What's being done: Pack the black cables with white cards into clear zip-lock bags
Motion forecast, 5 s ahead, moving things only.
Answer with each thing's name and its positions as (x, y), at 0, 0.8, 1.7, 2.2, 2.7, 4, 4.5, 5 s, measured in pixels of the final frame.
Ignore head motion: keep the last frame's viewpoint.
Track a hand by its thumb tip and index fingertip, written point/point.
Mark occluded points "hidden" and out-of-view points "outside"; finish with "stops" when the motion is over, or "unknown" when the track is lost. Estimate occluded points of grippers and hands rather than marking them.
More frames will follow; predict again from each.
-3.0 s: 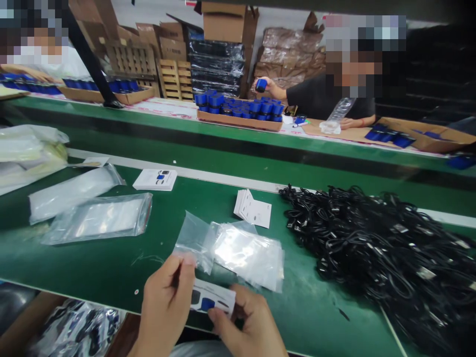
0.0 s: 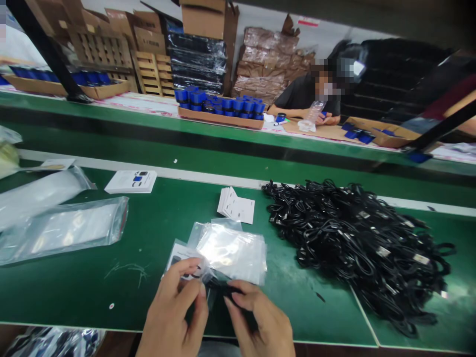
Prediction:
clear zip-lock bag: (190, 273) (209, 291) (210, 315) (217, 316) (215, 322) hidden hidden hidden
coiled black cable: (222, 287) (206, 289) (209, 320) (217, 320) (215, 327) hidden hidden hidden
clear zip-lock bag: hidden hidden hidden hidden hidden hidden (235, 255) (211, 286)
left hand: (196, 289)/(203, 294) (204, 315)/(216, 333) (205, 287)/(207, 297) (198, 294)/(201, 303) (201, 295)/(204, 304) unknown
right hand: (234, 302)/(231, 305) (223, 296)/(228, 301) (237, 288)/(235, 305) (237, 289)/(234, 302) (231, 296)/(229, 310) (207, 298)/(208, 277) (242, 269)/(222, 262) (210, 297)/(221, 313)

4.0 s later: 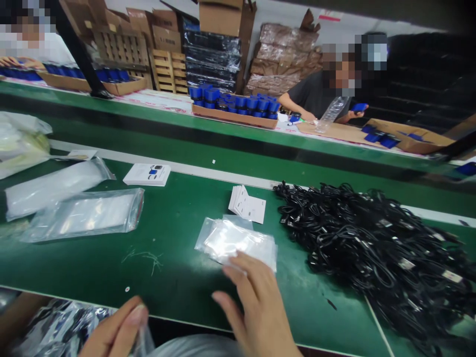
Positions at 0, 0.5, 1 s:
clear zip-lock bag: hidden (244, 253) (222, 280)
right hand: (217, 291)/(218, 271) (252, 267)/(231, 258) (221, 291)/(231, 307)

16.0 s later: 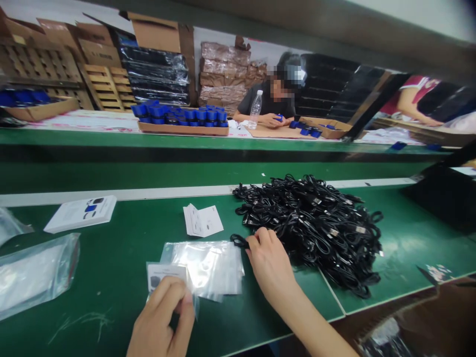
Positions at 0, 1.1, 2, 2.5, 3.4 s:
clear zip-lock bag: (171, 286) (181, 295) (195, 306) (185, 331) (189, 317)
white printed product card: (166, 279) (174, 290) hidden hidden hidden
coiled black cable: (241, 241) (212, 310) (194, 307) (183, 338) (188, 325)
left hand: (191, 294)/(192, 308) (187, 312)/(198, 316) (197, 331)/(198, 354) (190, 312)/(195, 322) (176, 305)/(176, 325)
right hand: (256, 246)/(248, 246) (210, 322)/(200, 330) (212, 313)/(213, 282) (203, 324)/(204, 315) (211, 294)/(212, 310)

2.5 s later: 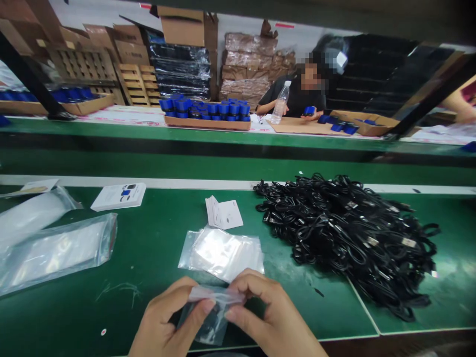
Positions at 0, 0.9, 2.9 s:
clear zip-lock bag: (207, 313) (213, 302) (212, 304)
coiled black cable: (206, 319) (211, 308) (210, 321)
left hand: (212, 297)/(216, 307) (201, 288)/(200, 306) (205, 296)/(211, 295)
right hand: (225, 310)/(226, 302) (233, 284)/(234, 299) (219, 298)/(201, 300)

